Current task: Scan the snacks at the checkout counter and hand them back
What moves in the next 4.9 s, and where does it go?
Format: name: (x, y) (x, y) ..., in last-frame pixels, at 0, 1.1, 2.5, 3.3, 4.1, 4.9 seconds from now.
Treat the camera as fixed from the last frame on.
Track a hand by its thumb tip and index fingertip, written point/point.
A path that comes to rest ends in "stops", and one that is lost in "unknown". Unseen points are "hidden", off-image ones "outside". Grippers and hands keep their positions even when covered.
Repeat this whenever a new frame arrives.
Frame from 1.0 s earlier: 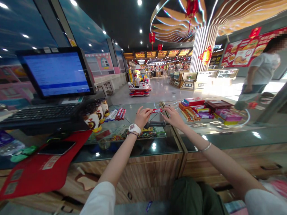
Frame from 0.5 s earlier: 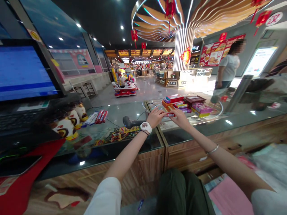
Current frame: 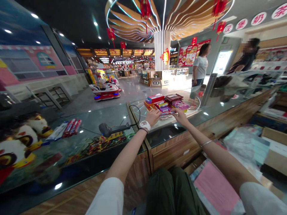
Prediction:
left hand: (159, 116)/(162, 114) (163, 117)/(166, 115) (119, 123)/(120, 116) (78, 138)/(75, 131) (80, 141)/(78, 136) (71, 161)/(70, 153)
right hand: (171, 113)/(170, 112) (169, 116)/(168, 112) (129, 123)/(126, 114) (85, 139)/(77, 132) (82, 140)/(75, 136) (85, 152)/(76, 148)

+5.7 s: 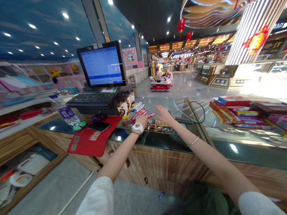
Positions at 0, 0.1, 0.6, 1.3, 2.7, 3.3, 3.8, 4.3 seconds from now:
black handheld barcode scanner: (179, 121) (179, 121) (179, 121) (179, 121) (173, 117) (179, 109) (183, 105) (182, 106)
red snack stick packet: (150, 116) (152, 114) (173, 105) (178, 103) (168, 103) (167, 102) stops
left hand: (147, 119)/(148, 117) (148, 117)/(149, 115) (165, 108)/(169, 104) (171, 105)/(175, 102) (164, 104)/(166, 103) stops
right hand: (156, 113)/(151, 106) (160, 112)/(156, 105) (175, 109)/(174, 102) (180, 105)/(179, 100) (173, 125)/(171, 112) (180, 115)/(181, 108) (182, 110)/(185, 108) (181, 112)/(183, 108)

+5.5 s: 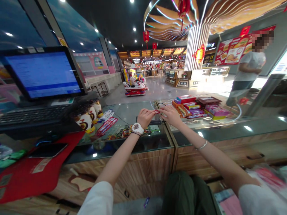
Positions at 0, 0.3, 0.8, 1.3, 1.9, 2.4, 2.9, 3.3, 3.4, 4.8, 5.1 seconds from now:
red snack stick packet: (157, 111) (176, 113) (197, 116) (198, 117) (197, 116) (197, 116) (200, 119) stops
left hand: (155, 114)/(156, 113) (174, 117)/(176, 115) (190, 119)/(193, 117) (191, 118)/(193, 119) (192, 119)/(194, 117) (192, 120)/(195, 118) (191, 121)/(195, 116) (176, 121)/(178, 115) (170, 121)/(172, 115) (112, 132)/(113, 127) (112, 133)/(114, 128)
right hand: (161, 114)/(157, 111) (179, 115)/(176, 113) (205, 116)/(201, 114) (206, 119)/(201, 116) (205, 118)/(200, 115) (205, 119)/(201, 115) (202, 119)/(199, 113) (185, 121)/(182, 112) (178, 121)/(176, 112) (119, 130)/(113, 125) (119, 130)/(114, 126)

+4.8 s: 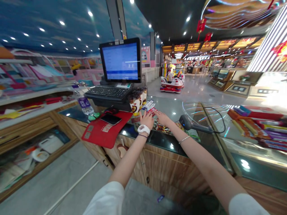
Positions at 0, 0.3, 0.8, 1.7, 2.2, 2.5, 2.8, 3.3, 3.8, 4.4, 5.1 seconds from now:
black handheld barcode scanner: (191, 124) (191, 124) (191, 124) (191, 124) (191, 124) (191, 124) (191, 124) (191, 124) (188, 121) (189, 120) (202, 108)
red snack stick packet: (152, 113) (153, 114) (154, 113) (191, 109) (200, 106) (199, 106) (198, 106) (197, 104) (188, 103) (187, 103) (182, 101)
left hand: (153, 118)/(154, 114) (152, 119)/(155, 116) (153, 117)/(154, 117) (181, 111)/(187, 108) (192, 108)/(196, 104) (190, 107)/(194, 105) (189, 107)/(193, 105) (186, 105)/(190, 104) (180, 105)/(183, 104) (178, 105)/(182, 104) (176, 105)/(178, 103)
right hand: (158, 119)/(153, 112) (158, 119)/(154, 114) (160, 120)/(154, 114) (194, 112)/(191, 106) (204, 108)/(201, 105) (202, 108)/(202, 103) (207, 105)/(206, 110) (211, 104)/(206, 107) (190, 130)/(189, 114) (193, 127)/(190, 120) (199, 114)/(202, 112)

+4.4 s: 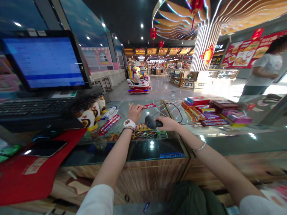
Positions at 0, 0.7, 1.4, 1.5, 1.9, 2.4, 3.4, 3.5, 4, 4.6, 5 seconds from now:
black handheld barcode scanner: (153, 122) (161, 109) (159, 111) (157, 115) (153, 122) (156, 123) stops
red snack stick packet: (149, 106) (145, 105) (146, 106) (147, 106) (150, 106) (158, 107) (217, 121) (220, 121) (218, 122) (220, 121) (218, 129)
left hand: (142, 110)/(145, 107) (139, 110)/(142, 107) (140, 110)/(143, 108) (141, 110)/(143, 108) (143, 111)/(146, 108) (151, 112)/(155, 108) (204, 125)/(208, 124) (207, 125)/(210, 125) (206, 126)/(211, 126) (209, 127)/(213, 125) (204, 128)/(208, 122)
right hand: (158, 128)/(155, 122) (160, 115)/(163, 112) (161, 120)/(160, 113) (161, 123)/(158, 116) (160, 128)/(155, 122) (162, 113)/(158, 109) (220, 122)/(214, 119) (222, 122)/(216, 119) (222, 125)/(216, 121) (223, 124)/(217, 123) (219, 125)/(213, 119)

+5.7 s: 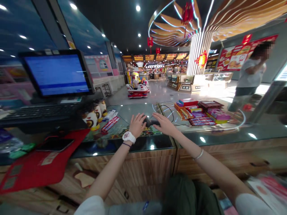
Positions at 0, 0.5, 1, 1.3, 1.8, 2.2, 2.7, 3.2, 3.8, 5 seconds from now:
black handheld barcode scanner: (150, 122) (150, 122) (150, 122) (150, 122) (150, 122) (150, 122) (150, 122) (150, 122) (149, 121) (153, 111)
red snack stick packet: (112, 124) (112, 124) (113, 124) (115, 125) (117, 126) (131, 119) (147, 111) (150, 111) (144, 110) (140, 110)
left hand: (145, 122)/(147, 116) (116, 127)/(117, 122) (113, 131)/(115, 126) (113, 132)/(116, 129) (115, 130)/(118, 126) (125, 123)/(129, 120) (144, 114)/(146, 110) (146, 113)/(148, 110) (140, 112)/(142, 110) (136, 113)/(138, 110)
right hand: (154, 125)/(150, 115) (127, 129)/(122, 121) (119, 130)/(113, 124) (118, 129)/(114, 127) (120, 127)/(119, 126) (135, 120)/(134, 117) (150, 113)/(148, 111) (152, 112)/(151, 109) (153, 128)/(151, 119) (154, 117)/(157, 114)

